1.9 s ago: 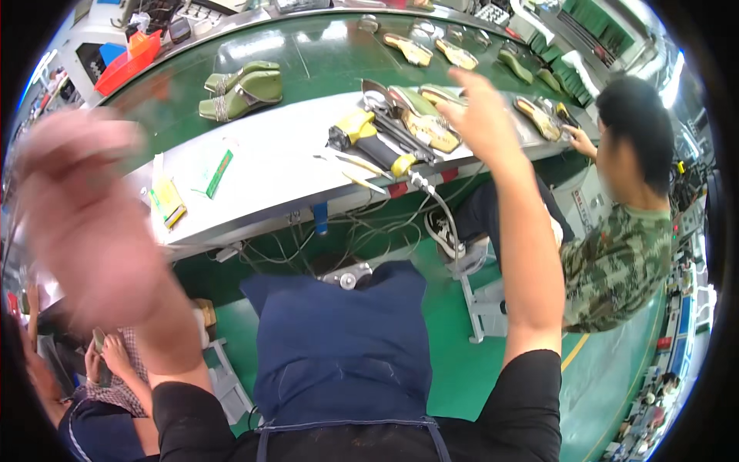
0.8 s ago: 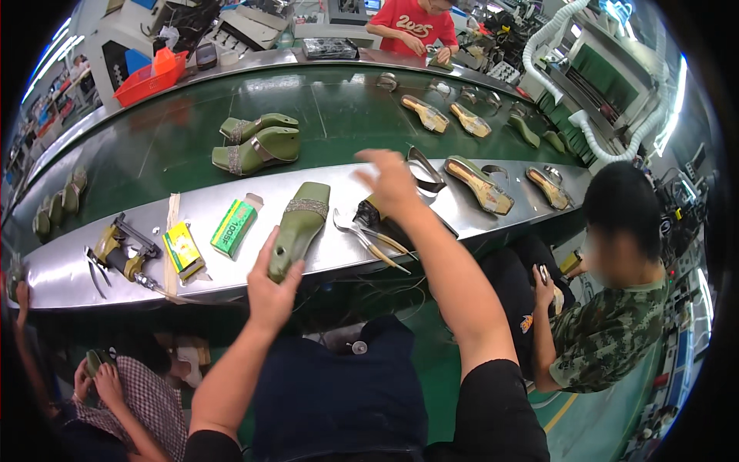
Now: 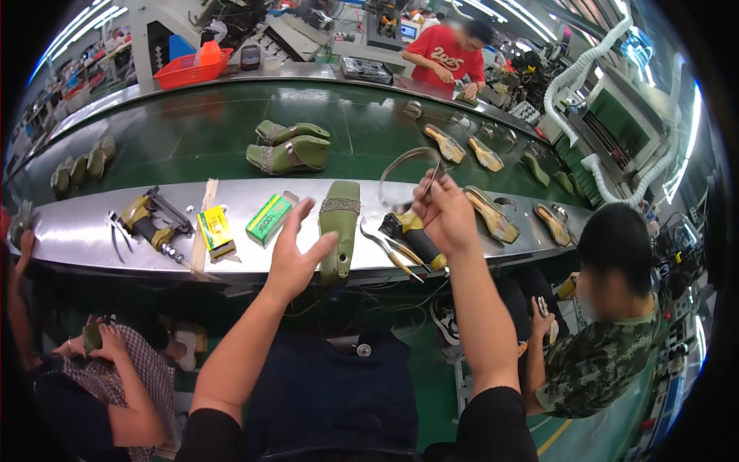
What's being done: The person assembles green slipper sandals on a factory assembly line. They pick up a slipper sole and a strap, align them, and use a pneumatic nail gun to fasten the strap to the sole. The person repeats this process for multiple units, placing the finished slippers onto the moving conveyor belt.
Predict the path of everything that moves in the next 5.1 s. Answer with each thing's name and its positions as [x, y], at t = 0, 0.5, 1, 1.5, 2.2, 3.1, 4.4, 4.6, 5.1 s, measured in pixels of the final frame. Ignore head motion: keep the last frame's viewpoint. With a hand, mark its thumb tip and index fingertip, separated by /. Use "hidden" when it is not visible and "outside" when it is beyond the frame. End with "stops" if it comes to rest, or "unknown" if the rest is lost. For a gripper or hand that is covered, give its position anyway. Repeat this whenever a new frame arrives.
green shoe last with sole and glitter band: [338, 229] [338, 229] [338, 229] [371, 322] [362, 374] [336, 366] [350, 380] stops
metallic sandal strap: [410, 177] [351, 261] [337, 253] [382, 324] [366, 335] hidden [363, 339] stops
left hand: [333, 237]/[310, 200] [345, 222]/[354, 218] [337, 218]/[346, 214] [352, 353]/[382, 276] [374, 370]/[365, 358] [214, 414]/[208, 402] [356, 342]/[359, 333] [358, 346]/[361, 336] [358, 348]/[363, 339]
right hand: [435, 182]/[430, 173] [385, 259]/[415, 233] [334, 287]/[350, 263] [400, 318]/[383, 290] [372, 347]/[374, 344] [343, 339]/[345, 340] [365, 349]/[367, 342] [371, 350]/[374, 343] [370, 356]/[371, 345]

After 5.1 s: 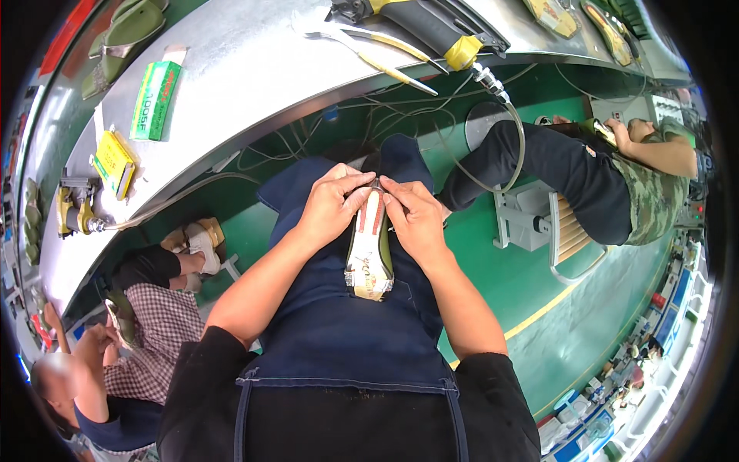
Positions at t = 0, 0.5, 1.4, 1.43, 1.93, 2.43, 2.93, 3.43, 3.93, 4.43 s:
green shoe last with sole and glitter band: [369, 243] [367, 241] [371, 232] [371, 232] [371, 233] [376, 232] [373, 230] [374, 229] [374, 228] [368, 229]
metallic sandal strap: [376, 182] [374, 182] [385, 201] [386, 201] [390, 202] [395, 201] [394, 201] [388, 209] [388, 211] [382, 205]
yellow-handled pliers: [375, 51] [375, 51] [375, 51] [375, 51] [331, 44] [427, 229] [417, 229] [407, 229] [403, 229] [392, 227]
left hand: [367, 190]/[372, 174] [368, 185]/[369, 178] [376, 244]/[371, 221] [376, 244]/[369, 222] [376, 243]/[365, 223] [378, 240]/[369, 220] [378, 239]/[369, 220] [379, 237]/[370, 218] [380, 236]/[370, 215] [371, 203]/[373, 218]
right hand: [387, 198]/[386, 180] [381, 185]/[382, 179] [366, 229]/[376, 229] [369, 223]/[381, 220] [346, 83]/[361, 37] [448, 255]/[445, 229] [440, 254]/[438, 233] [430, 252]/[427, 234] [430, 254]/[426, 240] [424, 251]/[423, 241]

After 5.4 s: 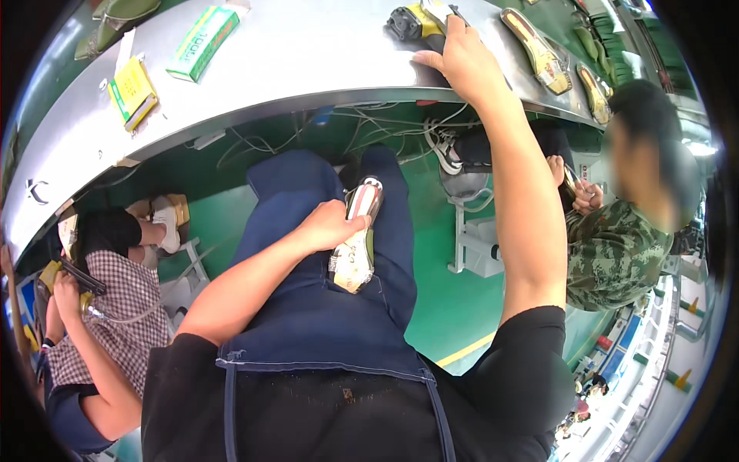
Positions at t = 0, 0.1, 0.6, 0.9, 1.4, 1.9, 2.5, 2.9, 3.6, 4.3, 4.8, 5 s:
green shoe last with sole and glitter band: [357, 236] [355, 239] [357, 241] [355, 240] [358, 242] [358, 244] [363, 239] [372, 232] stops
yellow-handled pliers: [439, 14] [446, 28] [415, 222] [408, 223] [476, 148] [431, 30] [383, 220] [391, 222] [390, 225] [388, 228] stops
yellow and black pneumatic nail gun: [425, 29] [430, 38] [410, 247] [405, 247] [466, 178] [424, 49] [436, 54] stops
left hand: [367, 223]/[340, 227] [366, 224]/[341, 230] [369, 223]/[344, 234] [368, 220]/[343, 232] [361, 227]/[349, 232] [356, 245]/[347, 204] [361, 238]/[355, 207] [374, 164]/[394, 176] [371, 165]/[390, 181] [368, 170]/[387, 183] [372, 195]/[363, 175] [374, 202]/[375, 206]
right hand: [426, 48]/[452, 31] [438, 67]/[459, 45] [418, 279]/[417, 259] [416, 277]/[411, 259] [457, 223]/[458, 189] [435, 65]/[448, 49] [399, 233]/[400, 227] [402, 235]/[405, 223] [416, 227]/[409, 221] [414, 231]/[408, 226] [409, 234]/[407, 231] [408, 235]/[406, 231]

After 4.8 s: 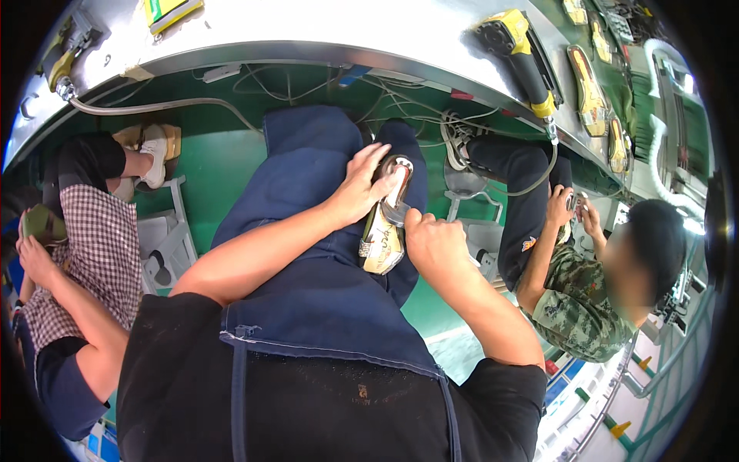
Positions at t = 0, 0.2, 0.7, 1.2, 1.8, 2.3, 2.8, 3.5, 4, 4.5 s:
green shoe last with sole and glitter band: [386, 217] [384, 214] [386, 212] [385, 210] [404, 199] [407, 194] [409, 192] [443, 154] [436, 210] [414, 224]
metallic sandal strap: [381, 202] hidden hidden hidden hidden hidden hidden [432, 206] [422, 254] [420, 223]
yellow-handled pliers: [395, 214] [393, 213] [535, 70] [528, 99] hidden hidden hidden [509, 18] stops
yellow and black pneumatic nail gun: [517, 58] [517, 58] [512, 48] [520, 110] [445, 191] [457, 183] [523, 30] [524, 23] stops
left hand: [393, 176]/[386, 149] [392, 184]/[388, 185] [389, 193]/[385, 188] [393, 195]/[388, 181] [413, 193]/[412, 165] [415, 207]/[411, 171] [425, 187]/[420, 182] [438, 169]/[467, 97] [424, 230]/[457, 154] [394, 236]/[400, 202]
right hand: [421, 231]/[421, 227] [419, 231]/[420, 227] [524, 102]/[538, 87] [504, 142]/[508, 112] [454, 222]/[450, 208] [472, 210]/[469, 192] [522, 44]/[540, 38] [459, 197]/[480, 181] [414, 260]/[447, 244] [432, 240]/[427, 164]

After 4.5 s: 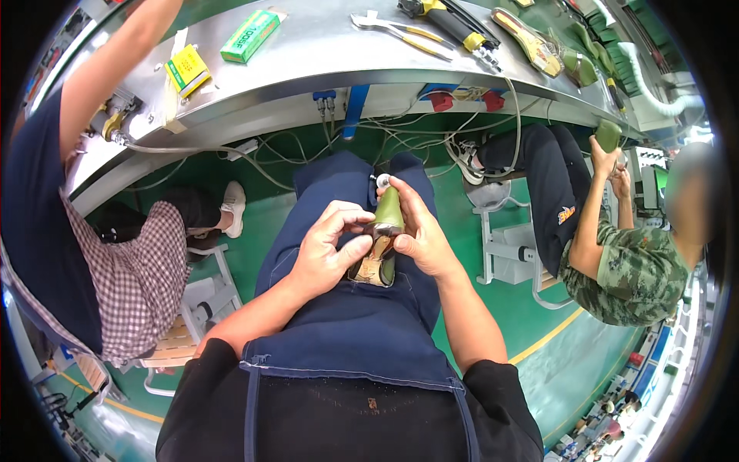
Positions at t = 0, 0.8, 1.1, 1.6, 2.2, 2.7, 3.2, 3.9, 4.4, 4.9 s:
green shoe last with sole and glitter band: [383, 233] [385, 247] [377, 245] [358, 227] [316, 10] outside [270, 4] [257, 8] stops
metallic sandal strap: [387, 230] [389, 252] [379, 235] [358, 228] [301, 32] outside [272, 4] [256, 6] stops
green shoe last with sole and glitter band: [528, 42] [528, 42] [528, 42] [528, 42] [528, 42] [528, 42] [509, 29] [310, 12] [296, 18] [316, 27]
metallic sandal strap: hidden hidden hidden hidden [532, 17] [532, 17] [532, 17] [532, 17] [532, 17] [535, 33]
left hand: [372, 251]/[370, 218] [380, 256]/[371, 245] [374, 241]/[362, 229] [372, 258]/[368, 197] [325, 36]/outside [254, 24]/[247, 8] [254, 16]/[257, 4] [247, 20]/[226, 8] [287, 38]/[273, 27] [316, 60]/[300, 44]
right hand: [400, 242]/[392, 179] [405, 259]/[391, 195] [376, 246]/[379, 196] [359, 242]/[367, 175] [307, 41]/outside [284, 37]/[286, 5] [513, 54]/[526, 41] [352, 13]/outside [321, 36]/[313, 3] [516, 40]/[524, 29]

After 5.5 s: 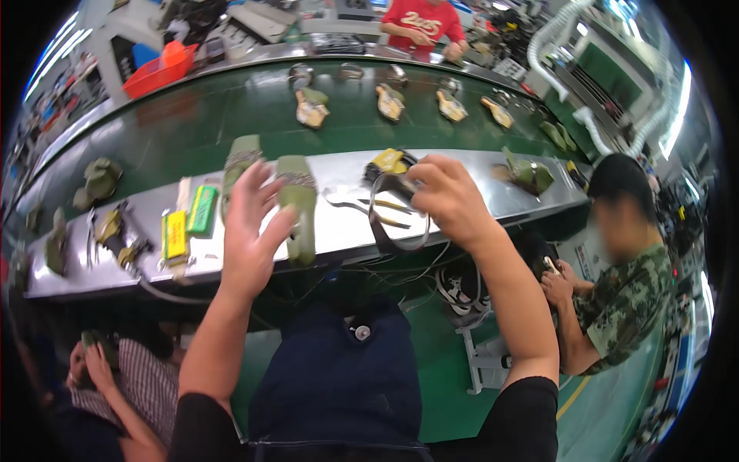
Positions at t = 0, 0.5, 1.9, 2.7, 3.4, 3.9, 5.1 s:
green shoe last with sole and glitter band: [297, 206] [297, 206] [302, 208] [368, 374] [370, 361] [372, 355] [373, 351]
metallic sandal strap: [398, 214] [305, 261] [299, 206] [373, 335] [379, 316] [381, 308] [384, 306]
left hand: [293, 212]/[267, 165] [298, 206]/[309, 188] [315, 240]/[309, 185] [384, 369]/[374, 367] [372, 324]/[370, 318] [376, 317]/[376, 309] [376, 314]/[376, 310]
right hand: [426, 198]/[427, 199] [343, 234]/[330, 218] [307, 246]/[325, 211] [378, 338]/[379, 336] [385, 326]/[383, 321] [385, 318]/[384, 313] [387, 320]/[387, 309]

